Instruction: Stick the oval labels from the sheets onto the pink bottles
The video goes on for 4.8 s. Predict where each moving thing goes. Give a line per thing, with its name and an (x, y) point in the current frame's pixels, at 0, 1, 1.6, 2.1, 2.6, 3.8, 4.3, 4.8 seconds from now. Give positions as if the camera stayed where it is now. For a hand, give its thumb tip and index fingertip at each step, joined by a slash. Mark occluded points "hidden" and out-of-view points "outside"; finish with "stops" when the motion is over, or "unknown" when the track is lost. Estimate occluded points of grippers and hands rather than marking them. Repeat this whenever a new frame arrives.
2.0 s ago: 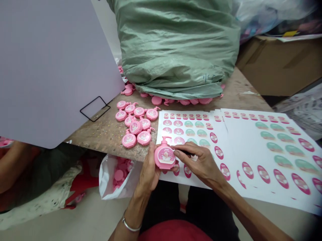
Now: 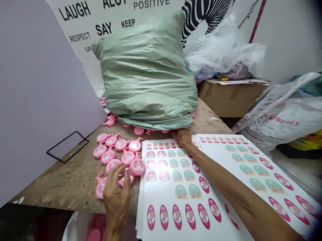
black tweezers: (169, 182) (174, 235) (175, 175) (176, 175) (175, 174) (174, 171) (182, 169) (174, 195)
pink toy bottle: hidden (166, 207) (159, 193) (155, 185) (155, 185) (154, 185) (153, 186) (159, 193)
pink oval label: hidden hidden (166, 179) (166, 179) (166, 179) (165, 176) (168, 168) (158, 197)
left hand: (129, 172)/(128, 166) (165, 205)/(168, 194) unknown
right hand: (174, 133)/(176, 134) (174, 229)/(172, 228) (174, 173)/(175, 176) (174, 172)/(175, 176) (172, 173)/(176, 175) (170, 170)/(174, 170) (172, 168)/(178, 169) (165, 190)/(162, 183)

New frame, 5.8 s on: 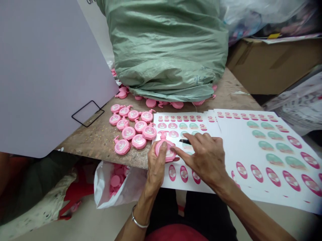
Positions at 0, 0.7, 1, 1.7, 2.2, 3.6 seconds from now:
black tweezers: (185, 141) (177, 122) (180, 117) (186, 123) stops
white plastic bag of pink bottles: (117, 185) (117, 185) (117, 185) (105, 192) (112, 181) (107, 188)
pink toy bottle: (149, 133) (149, 133) (149, 133) (120, 159) hidden hidden
pink toy bottle: (149, 148) (113, 144) (115, 140) hidden hidden hidden
pink toy bottle: (128, 133) (128, 133) (128, 133) (99, 156) hidden hidden
pink toy bottle: (141, 127) (141, 127) (141, 127) (116, 145) (112, 151) hidden
pink toy bottle: (122, 147) (122, 147) (122, 147) (93, 181) hidden hidden
pink toy bottle: (139, 141) (139, 141) (139, 141) (110, 166) hidden hidden
pink oval label: (148, 147) (113, 142) (113, 138) hidden hidden hidden
right hand: (176, 146)/(182, 136) (176, 125)/(177, 121) (176, 125)/(173, 118) (113, 175)/(107, 151) (106, 184)/(95, 177) (100, 183)/(92, 174)

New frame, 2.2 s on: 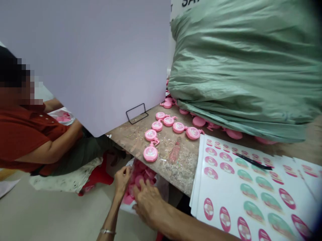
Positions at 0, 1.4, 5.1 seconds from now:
white plastic bag of pink bottles: (142, 184) (138, 190) (152, 190)
left hand: (132, 163)/(134, 166) (125, 160)/(130, 169) (129, 165)/(125, 163)

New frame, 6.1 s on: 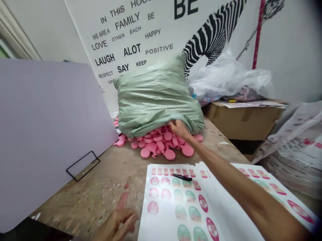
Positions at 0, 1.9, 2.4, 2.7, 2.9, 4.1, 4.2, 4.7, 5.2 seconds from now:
black tweezers: (182, 177) (182, 177) (182, 177) (182, 177) (182, 177) (179, 201) (184, 210) (172, 197) (165, 200)
large green sack: (157, 97) (158, 102) (157, 99) (156, 99) (156, 99) (146, 119) stops
pink toy bottle: hidden hidden hidden hidden hidden (164, 227) outside (136, 219) (143, 216)
right hand: (172, 121)/(171, 126) (180, 126)/(180, 122) (177, 113)/(180, 113) (175, 118)/(175, 117) (174, 121)/(173, 119) (173, 209)/(170, 210) (172, 216)/(170, 219) (168, 197)/(170, 204) (161, 199)/(163, 201)

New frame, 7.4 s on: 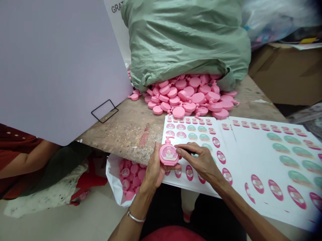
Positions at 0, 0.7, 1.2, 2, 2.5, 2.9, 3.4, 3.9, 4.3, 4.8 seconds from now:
black tweezers: (187, 151) (185, 150) (186, 146) (191, 115) (192, 122) (192, 127) (192, 133) (202, 129) (198, 138) (198, 138)
pink toy bottle: (169, 155) (168, 153) (167, 152) (140, 141) (141, 134) stops
pink toy bottle: (179, 112) (179, 112) (179, 112) (179, 112) (176, 112) (170, 135) (173, 137) (173, 137) (179, 140) (178, 140)
pink oval label: (170, 153) (168, 152) (168, 152) (141, 141) (141, 133) stops
left hand: (160, 142)/(172, 145) (158, 141)/(171, 142) (167, 144)/(169, 143) (142, 135)/(141, 137) (160, 125)/(160, 126) (175, 129)/(174, 129) (177, 130)/(175, 131) (174, 128)/(176, 130) (169, 128)/(181, 130) (167, 128)/(181, 130)
right hand: (177, 149)/(175, 147) (176, 148)/(173, 146) (180, 146)/(182, 141) (182, 117)/(187, 116) (178, 111)/(183, 117) (190, 125)/(190, 128) (191, 131)/(191, 133) (190, 129)/(191, 129) (188, 136)/(184, 134) (188, 136)/(184, 135)

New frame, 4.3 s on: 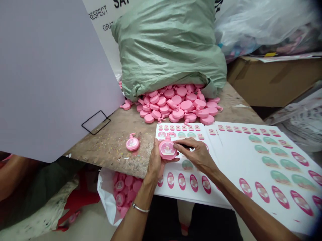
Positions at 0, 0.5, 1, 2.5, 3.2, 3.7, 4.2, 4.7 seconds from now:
black tweezers: (184, 146) (184, 146) (184, 147) (164, 153) (171, 140) (171, 139) (176, 142) (182, 147)
pink toy bottle: (168, 149) (167, 150) (168, 150) (142, 132) stops
pink toy bottle: hidden hidden hidden (152, 143) (155, 146) (155, 147) (155, 149) (166, 154)
pink oval label: (169, 149) (168, 148) (168, 149) (141, 131) stops
pink oval label: hidden hidden hidden hidden (162, 141) (160, 140) (162, 131) (167, 153)
left hand: (158, 138)/(169, 139) (156, 138)/(169, 139) (155, 138)/(170, 139) (153, 137)/(154, 135) (156, 138)/(158, 138) (156, 140)/(156, 139) (157, 143)/(155, 139) (155, 141)/(170, 143)
right hand: (174, 145)/(172, 143) (174, 146)/(172, 144) (175, 145)/(173, 143) (159, 148)/(159, 147) (169, 139)/(169, 141) (165, 139)/(169, 139) (167, 126)/(171, 133) (172, 147)/(167, 144)

